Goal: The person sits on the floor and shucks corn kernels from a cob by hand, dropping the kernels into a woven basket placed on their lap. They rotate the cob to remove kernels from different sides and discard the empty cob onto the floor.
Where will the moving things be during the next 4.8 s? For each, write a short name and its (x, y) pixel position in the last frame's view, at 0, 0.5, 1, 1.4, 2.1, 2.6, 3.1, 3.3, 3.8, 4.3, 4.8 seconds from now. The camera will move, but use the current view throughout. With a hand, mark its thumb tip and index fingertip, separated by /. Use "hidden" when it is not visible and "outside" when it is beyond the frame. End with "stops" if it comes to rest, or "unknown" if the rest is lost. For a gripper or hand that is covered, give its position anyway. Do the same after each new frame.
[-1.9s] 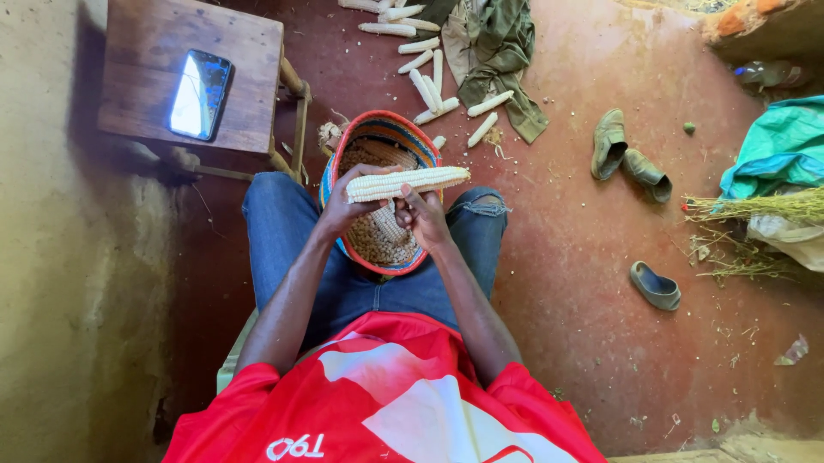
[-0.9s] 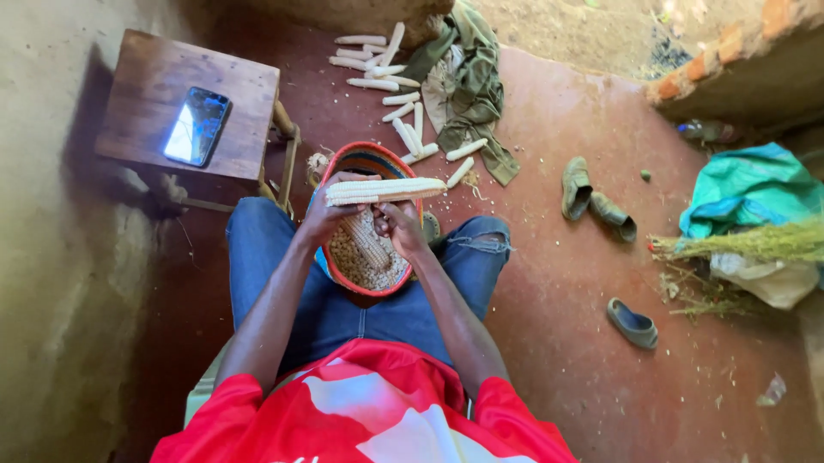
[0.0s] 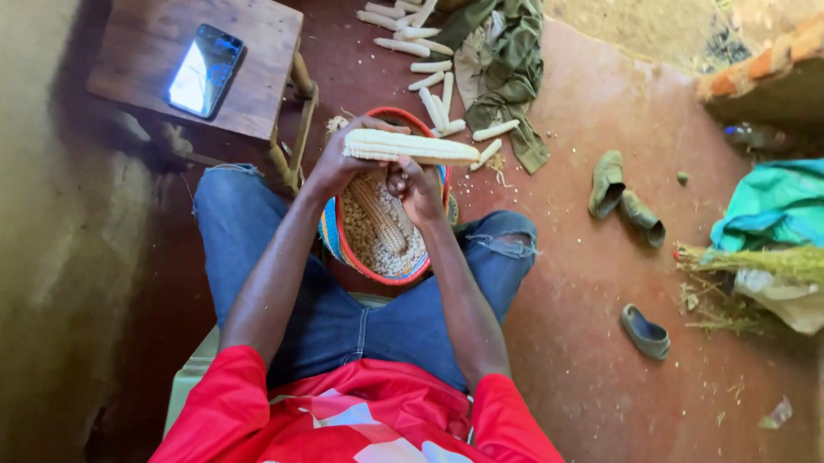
large white corn cob with kernels: (411, 148) (417, 153) (422, 156) (421, 163) (426, 163) stops
left hand: (395, 169)/(392, 126) (398, 173)/(395, 135) (399, 180)/(396, 137) (401, 181)/(401, 139) (403, 182)/(402, 142) (406, 186)/(406, 148) (404, 183)/(408, 147) (398, 189)/(406, 161) (398, 185)/(406, 154) (405, 187)/(411, 162) (402, 191)/(408, 161)
right hand: (404, 156)/(397, 154) (405, 175)/(402, 170) (416, 165)/(415, 162) (414, 167)/(398, 162) (409, 177)/(397, 178) (411, 171)/(400, 179) (416, 172)/(397, 178) (409, 173)/(400, 177) (404, 178)/(401, 180) (401, 178)/(398, 172) (401, 185)/(399, 170)

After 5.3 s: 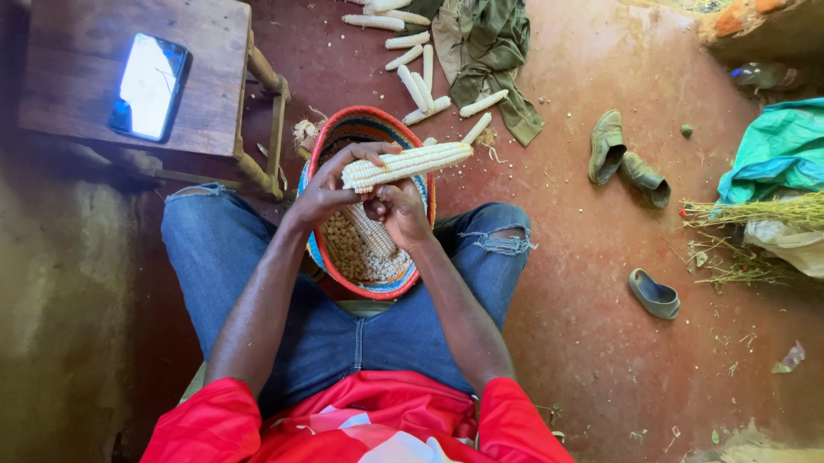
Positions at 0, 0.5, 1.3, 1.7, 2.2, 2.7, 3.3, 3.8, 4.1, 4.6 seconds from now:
left hand: (371, 195)/(379, 162) (368, 188)/(376, 147) (368, 182)/(379, 147) (376, 192)/(381, 153) (367, 185)/(379, 148) (370, 190)/(382, 148) stops
right hand: (377, 189)/(375, 172) (374, 185)/(373, 160) (376, 179)/(370, 171) (374, 179)/(373, 193) (416, 157)/(422, 147) (420, 160)/(427, 139) (422, 167)/(427, 145) (427, 160)/(433, 138) stops

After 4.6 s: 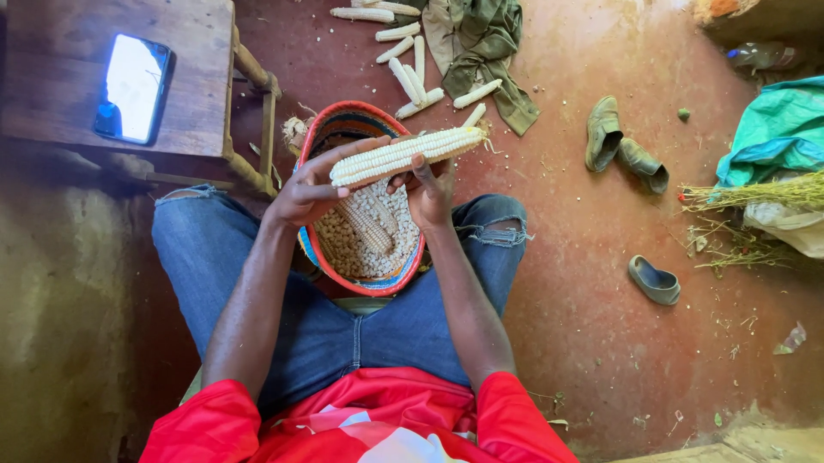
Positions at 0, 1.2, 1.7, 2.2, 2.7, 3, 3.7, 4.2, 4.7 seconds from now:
large white corn cob with kernels: (406, 156) (356, 165) (345, 161) (344, 161) (341, 160) (343, 160) (345, 160) (342, 161) (358, 168)
left hand: (353, 194)/(374, 140) (358, 181)/(353, 134) (352, 173)/(347, 135) (354, 177)/(347, 136) (348, 172)/(344, 136) (351, 172)/(346, 135) (354, 176)/(349, 137) (353, 177)/(347, 136) (360, 194)/(362, 137)
right hand: (420, 159)/(428, 133) (432, 151)/(405, 156) (416, 158)/(387, 146) (412, 164)/(392, 158) (417, 163)/(384, 148) (425, 156)/(384, 143) (406, 159)/(389, 150) (400, 168)/(390, 158) (419, 154)/(399, 149)

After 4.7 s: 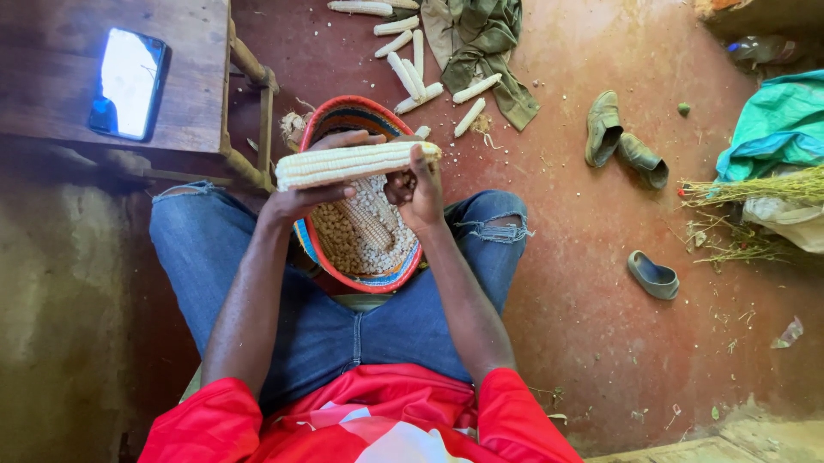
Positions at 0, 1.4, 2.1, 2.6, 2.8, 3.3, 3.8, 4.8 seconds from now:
left hand: (359, 189)/(361, 131) (350, 182)/(352, 144) (345, 179)/(346, 142) (359, 182)/(358, 144) (357, 182)/(356, 143) (361, 181)/(361, 144) (359, 180)/(358, 145) (366, 184)/(365, 150)
right hand: (418, 148)/(399, 143) (399, 162)/(380, 151) (385, 175)/(380, 164) (385, 161)/(379, 172) (383, 166)/(379, 173) (385, 165)/(377, 173) (379, 175)/(378, 175) (380, 169)/(366, 174)

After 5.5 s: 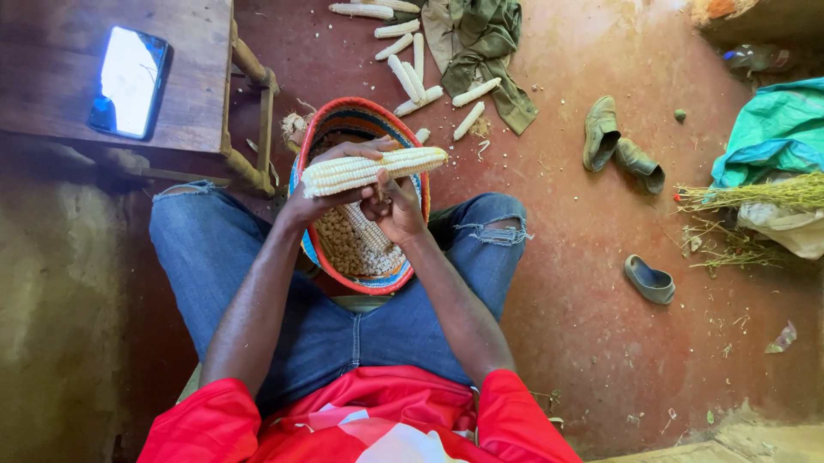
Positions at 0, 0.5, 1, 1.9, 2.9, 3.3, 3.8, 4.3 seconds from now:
large white corn cob with kernels: (373, 168) (384, 165) (381, 165) (382, 164) (385, 164) (399, 163) stops
right hand: (385, 168)/(378, 185) (388, 169)/(382, 165) (381, 176)/(379, 178) (378, 175)/(375, 180) (379, 175)/(369, 163) (392, 168)/(385, 163) (384, 176)/(375, 169) (383, 179)/(373, 166)

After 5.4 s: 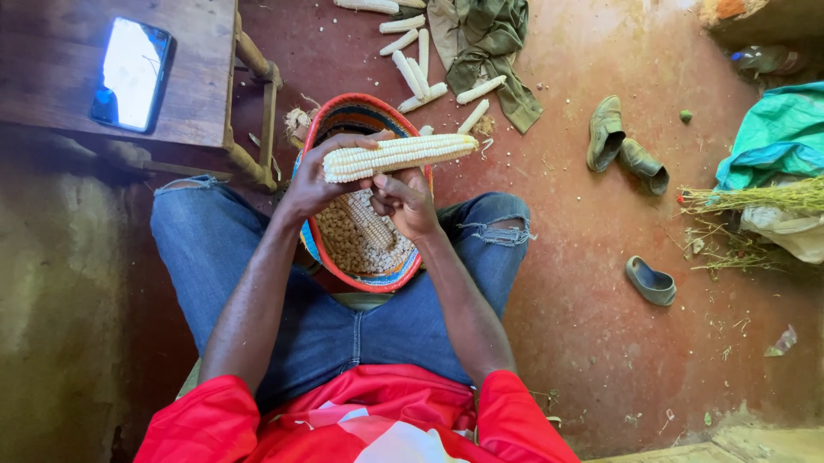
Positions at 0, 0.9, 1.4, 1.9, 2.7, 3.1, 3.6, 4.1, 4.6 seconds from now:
left hand: (381, 186)/(377, 140) (375, 197)/(379, 154) (372, 202)/(376, 161) (375, 201)/(382, 157) (375, 197)/(380, 154) (375, 196)/(379, 154) (376, 196)/(380, 145) (370, 195)/(385, 147) (368, 191)/(379, 144)
right hand: (379, 177)/(375, 160) (374, 180)/(367, 184) (377, 185)/(374, 185) (380, 187)/(377, 177) (376, 190)/(376, 169) (376, 190)/(377, 158) (378, 182)/(372, 165) (375, 179)/(373, 170) (379, 179)/(373, 181)

